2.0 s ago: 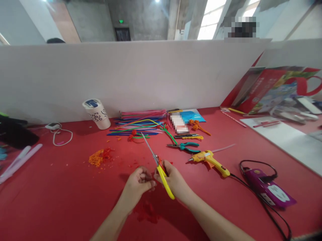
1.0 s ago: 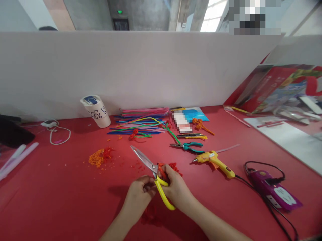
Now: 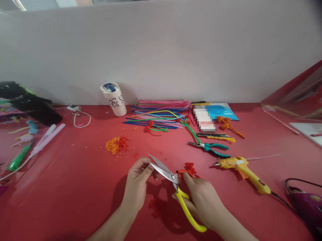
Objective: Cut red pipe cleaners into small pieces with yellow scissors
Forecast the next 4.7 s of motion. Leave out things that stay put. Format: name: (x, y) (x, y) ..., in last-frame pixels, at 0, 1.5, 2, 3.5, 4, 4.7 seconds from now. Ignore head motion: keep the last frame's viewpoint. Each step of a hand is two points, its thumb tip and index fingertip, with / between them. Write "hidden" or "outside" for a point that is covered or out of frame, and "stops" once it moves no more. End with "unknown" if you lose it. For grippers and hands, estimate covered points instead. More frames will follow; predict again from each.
yellow-handled scissors: (176, 183) (175, 183) (181, 169) (178, 171) (181, 175) (174, 180)
short red pipe cleaner piece: (151, 163) (150, 161) (161, 167) (172, 179) (158, 164) (150, 159)
left hand: (152, 165)/(153, 167) (151, 164)/(152, 164) (161, 169)/(161, 173) (169, 181)/(171, 182) (158, 166)/(158, 167) (150, 162)/(150, 163)
right hand: (176, 193)/(183, 186) (177, 192)/(185, 190) (177, 178)/(181, 181) (176, 182)/(179, 181) (178, 186)/(186, 181) (176, 187)/(182, 186)

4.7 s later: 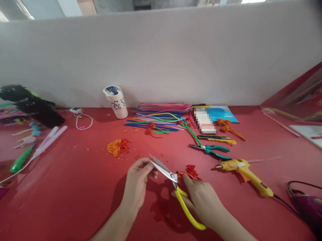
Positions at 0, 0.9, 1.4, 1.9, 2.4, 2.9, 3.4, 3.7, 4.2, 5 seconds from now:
yellow-handled scissors: (176, 182) (176, 183) (176, 182) (185, 167) (182, 172) (175, 182) (175, 182) (176, 182) (177, 178) (183, 175)
short red pipe cleaner piece: (152, 161) (152, 162) (151, 160) (174, 181) (172, 180) (151, 161) (150, 160) (150, 160) (154, 160) (174, 186)
left hand: (152, 164)/(152, 165) (152, 164)/(152, 165) (152, 163)/(152, 165) (173, 182)/(174, 186) (172, 181)/(171, 182) (152, 163)/(151, 163) (151, 163)/(152, 163) (152, 163)/(152, 163) (155, 165)/(155, 166) (175, 190)/(174, 190)
right hand: (178, 189)/(184, 188) (175, 191)/(183, 187) (176, 191)/(185, 189) (176, 176)/(175, 177) (176, 181)/(183, 184) (176, 190)/(183, 189) (175, 190)/(183, 189) (175, 190)/(184, 190) (173, 185)/(181, 187) (177, 182)/(181, 186)

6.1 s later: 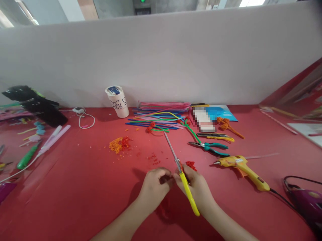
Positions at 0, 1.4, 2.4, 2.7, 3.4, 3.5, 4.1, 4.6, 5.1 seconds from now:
yellow-handled scissors: (181, 171) (175, 178) (178, 174) (181, 169) (183, 168) (186, 168) (184, 166) (191, 158) (191, 158)
short red pipe cleaner piece: (172, 177) (151, 158) (153, 155) (159, 161) (173, 174) (174, 176) (175, 176) hidden hidden
left hand: (171, 180)/(173, 181) (152, 159)/(152, 161) (153, 158)/(153, 160) (159, 163)/(160, 165) (173, 176)/(175, 182) (174, 178)/(175, 183) (174, 178)/(173, 180) (163, 169)/(165, 168) (176, 177)/(179, 180)
right hand: (176, 177)/(181, 180) (174, 185)/(182, 182) (174, 180)/(182, 182) (178, 177)/(180, 180) (176, 178)/(178, 180) (176, 177)/(179, 180) (178, 175)/(181, 177) (193, 166)/(197, 171) (192, 166)/(195, 168)

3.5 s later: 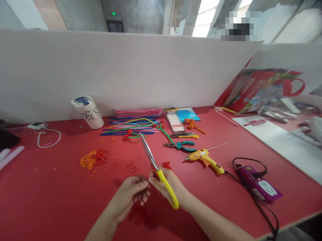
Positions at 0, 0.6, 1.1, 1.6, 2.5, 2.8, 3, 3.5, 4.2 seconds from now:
yellow-handled scissors: (158, 170) (157, 169) (166, 159) (165, 160) (152, 171) (154, 171) (153, 174) (155, 173) (148, 174)
short red pipe cleaner piece: hidden hidden hidden hidden (144, 181) (147, 177) (146, 179) (140, 174) (142, 179)
left hand: (148, 182)/(150, 187) (149, 183)/(148, 185) (139, 176)/(141, 175) (151, 181)/(155, 183) (142, 178)/(141, 174) (146, 178)/(145, 178) (144, 178)/(143, 177) (138, 174)/(137, 173) (143, 184)/(145, 175)
right hand: (150, 181)/(153, 183) (153, 178)/(155, 180) (167, 166)/(171, 171) (166, 167)/(168, 168) (149, 183)/(150, 184) (149, 179)/(152, 182) (149, 180)/(153, 182) (151, 181)/(159, 180) (147, 181)/(153, 182)

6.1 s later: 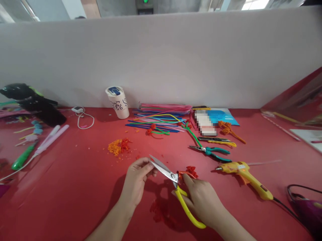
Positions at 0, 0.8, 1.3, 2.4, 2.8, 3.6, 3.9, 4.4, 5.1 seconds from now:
yellow-handled scissors: (177, 182) (177, 183) (177, 177) (177, 176) (178, 179) (175, 182) (176, 182) (182, 168) (181, 175)
short red pipe cleaner piece: (152, 162) (152, 162) (156, 163) (171, 182) (156, 164) (150, 162) (150, 162) (170, 176) (173, 183)
left hand: (153, 164)/(153, 165) (153, 165)/(154, 164) (157, 166)/(158, 167) (170, 186)/(175, 187) (157, 167)/(156, 166) (152, 164)/(152, 166) (152, 164)/(153, 165) (167, 176)/(168, 178) (174, 187)/(173, 188)
right hand: (176, 189)/(184, 186) (176, 190)/(185, 188) (176, 182)/(183, 185) (177, 185)/(180, 186) (178, 186)/(182, 182) (176, 189)/(183, 186) (177, 189)/(183, 186) (174, 177)/(177, 179) (178, 186)/(179, 186)

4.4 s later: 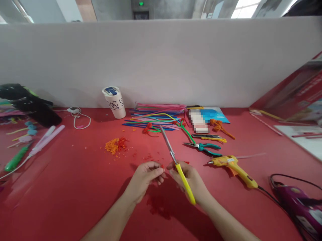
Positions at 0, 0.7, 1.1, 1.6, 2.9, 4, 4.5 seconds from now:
yellow-handled scissors: (176, 163) (176, 168) (176, 165) (175, 167) (170, 177) (171, 175) (181, 161)
short red pipe cleaner piece: (165, 170) (169, 176) (155, 162) (167, 175) (147, 156) (147, 155) (164, 169)
left hand: (162, 169)/(163, 172) (169, 180)/(169, 181) (157, 166)/(158, 170) (167, 176)/(167, 177) (147, 159)/(148, 162) (147, 157)/(147, 161) (164, 171)/(165, 175)
right hand: (169, 171)/(172, 173) (172, 179)/(174, 179) (176, 178)/(177, 177) (172, 176)/(175, 177) (170, 184)/(177, 183) (169, 182)/(178, 183) (171, 170)/(170, 171)

